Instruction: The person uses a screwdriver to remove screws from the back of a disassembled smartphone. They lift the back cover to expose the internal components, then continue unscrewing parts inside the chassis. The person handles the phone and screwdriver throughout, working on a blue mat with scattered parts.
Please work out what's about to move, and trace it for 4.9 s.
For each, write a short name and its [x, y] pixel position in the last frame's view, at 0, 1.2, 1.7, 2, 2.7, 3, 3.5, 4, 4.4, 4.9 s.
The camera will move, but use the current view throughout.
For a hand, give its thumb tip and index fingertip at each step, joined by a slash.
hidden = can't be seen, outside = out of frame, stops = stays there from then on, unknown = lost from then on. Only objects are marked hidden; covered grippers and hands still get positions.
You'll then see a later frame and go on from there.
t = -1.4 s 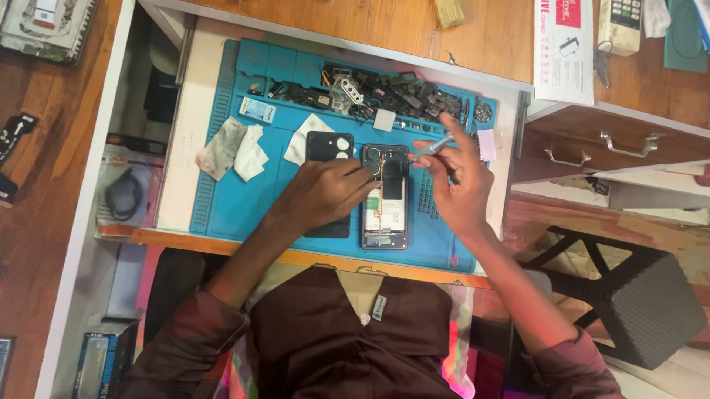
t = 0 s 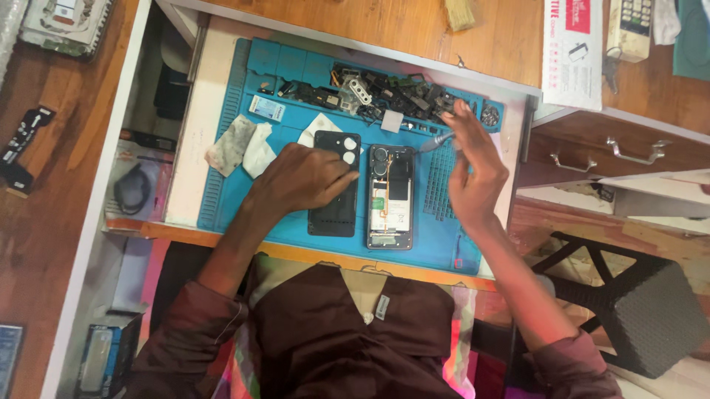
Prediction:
small silver-blue precision screwdriver: [436, 142] [429, 148] [440, 126] [429, 133] [423, 130] [426, 131] [424, 132] [419, 134] [436, 127] [407, 140]
left hand: [355, 176]/[331, 179] [387, 182]/[381, 158] [353, 184]/[331, 186] [348, 193]/[320, 196] [369, 179]/[371, 159] [368, 179]/[371, 161] [367, 178]/[376, 155] [376, 167]/[371, 152] [370, 175]/[371, 162] [379, 172]/[370, 159]
right hand: [465, 143]/[449, 112] [426, 156]/[459, 113] [437, 131]/[461, 94] [419, 136]/[432, 111] [424, 138]/[425, 106] [424, 138]/[431, 104] [438, 145]/[436, 102] [417, 141]/[448, 100] [432, 131]/[457, 92] [404, 148]/[431, 103]

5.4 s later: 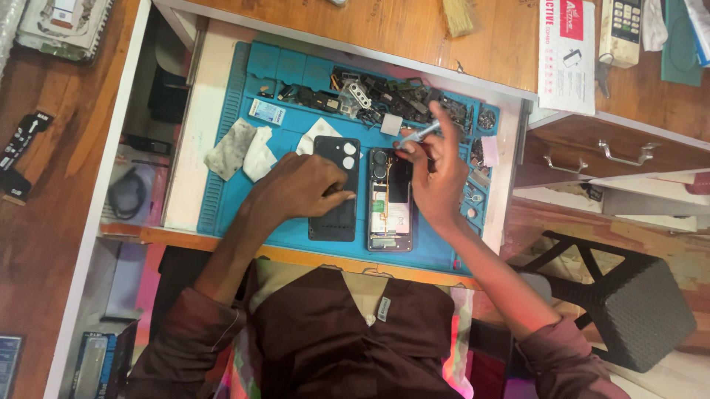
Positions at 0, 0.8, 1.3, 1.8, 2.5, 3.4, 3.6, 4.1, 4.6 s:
small silver-blue precision screwdriver: [417, 135] [406, 142] [410, 137] [413, 134] [420, 137] [402, 148] [400, 151] [399, 146] [420, 133]
left hand: [348, 199]/[324, 193] [359, 176]/[344, 173] [364, 172]/[350, 166] [369, 175]/[358, 169] [357, 176]/[350, 170] [353, 181]/[328, 188] [353, 175]/[330, 183] [355, 174]/[349, 166] [357, 172]/[354, 164]
right hand: [412, 143]/[436, 106] [440, 136]/[414, 113] [433, 141]/[418, 112] [410, 144]/[425, 106] [420, 143]/[443, 100] [432, 148]/[406, 130] [413, 153]/[400, 128] [412, 150]/[402, 120] [417, 137]/[444, 94]

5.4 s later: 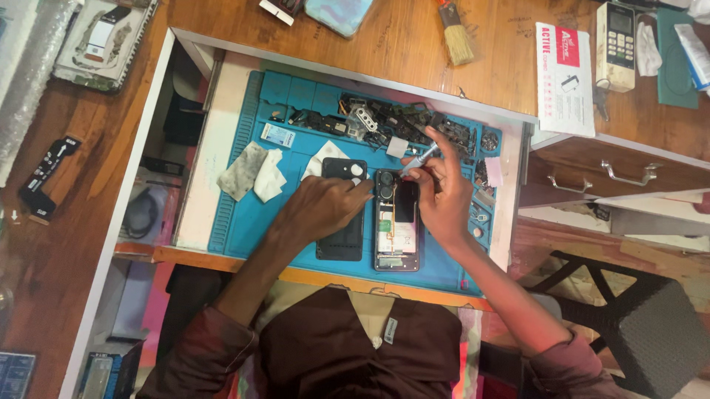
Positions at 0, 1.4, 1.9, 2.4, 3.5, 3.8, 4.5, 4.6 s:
right hand: [416, 167]/[431, 129] [420, 164]/[441, 126] [417, 163]/[437, 124] [420, 163]/[442, 126] [414, 174]/[412, 150] [409, 175]/[416, 139] [426, 162]/[440, 125] [426, 164]/[436, 128]

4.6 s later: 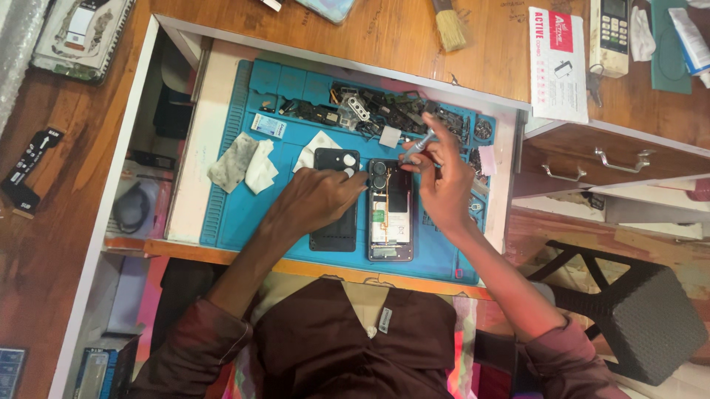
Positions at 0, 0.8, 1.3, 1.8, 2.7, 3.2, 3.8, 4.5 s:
small silver-blue precision screwdriver: [418, 146] [412, 155] [409, 154] [412, 150] [383, 169] [387, 167] [385, 172] [396, 159]
left hand: [361, 190]/[362, 174] [358, 186]/[356, 179] [356, 186]/[354, 181] [369, 195]/[362, 176] [351, 212]/[321, 210] [359, 187]/[341, 188] [362, 192]/[360, 178] [362, 192]/[349, 191]
right hand: [419, 153]/[428, 116] [428, 153]/[418, 130] [436, 151]/[415, 126] [411, 158]/[433, 114] [376, 180]/[384, 151] [403, 166]/[384, 149] [413, 171]/[385, 148] [394, 165]/[407, 124]

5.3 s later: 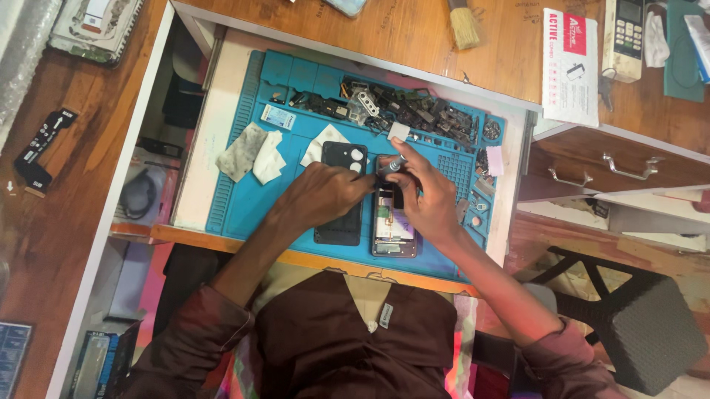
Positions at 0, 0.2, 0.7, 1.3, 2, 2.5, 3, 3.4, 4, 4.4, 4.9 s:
small silver-blue precision screwdriver: [394, 165] [397, 164] [401, 160] [400, 161] [409, 148] [401, 155] [398, 159] [399, 157] [408, 148] [409, 148] [396, 160]
left hand: [360, 185]/[363, 184] [359, 185]/[361, 184] [357, 184]/[367, 179] [358, 185]/[370, 177] [359, 199]/[345, 197] [358, 203]/[336, 199] [362, 181]/[344, 184] [364, 180]/[358, 172] [371, 186]/[372, 162] stops
right hand: [397, 171]/[395, 139] [400, 169]/[401, 137] [397, 168]/[410, 129] [403, 169]/[408, 130] [401, 159]/[422, 119] [390, 164]/[402, 136] [427, 160]/[403, 135] [418, 161]/[406, 130] [401, 160]/[421, 120] [404, 157]/[424, 118] [395, 167]/[403, 135]

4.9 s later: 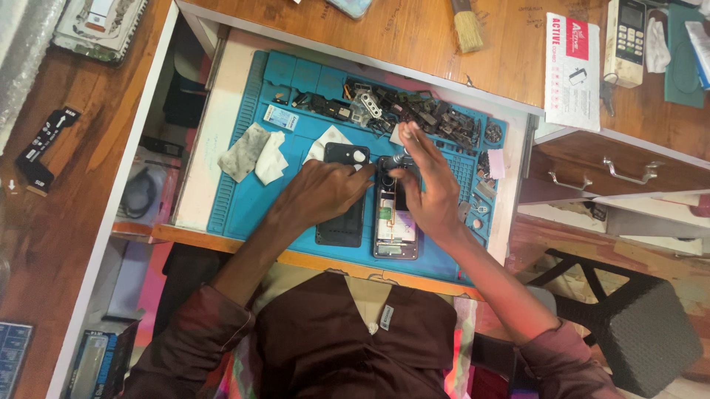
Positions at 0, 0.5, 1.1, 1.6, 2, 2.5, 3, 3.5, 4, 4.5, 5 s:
small silver-blue precision screwdriver: [398, 161] [408, 152] [421, 137] [411, 138] [394, 142] [398, 144] [401, 140] [414, 135] [416, 142] [416, 157] [399, 157]
left hand: [369, 186]/[372, 163] [368, 184]/[371, 161] [366, 178]/[351, 176] [355, 199]/[337, 199] [368, 202]/[345, 188] [367, 184]/[349, 184] [368, 180]/[355, 177] [366, 172]/[356, 170] [360, 186]/[337, 188] [361, 182]/[339, 187] [370, 175]/[367, 163]
right hand: [397, 168]/[406, 136] [401, 163]/[422, 124] [413, 146]/[444, 107] [401, 148]/[426, 111] [408, 153]/[380, 136] [417, 147]/[406, 120] [399, 152]/[412, 116] [414, 146]/[443, 106] [395, 171]/[393, 155] [399, 176]/[394, 161] [396, 175]/[402, 168]

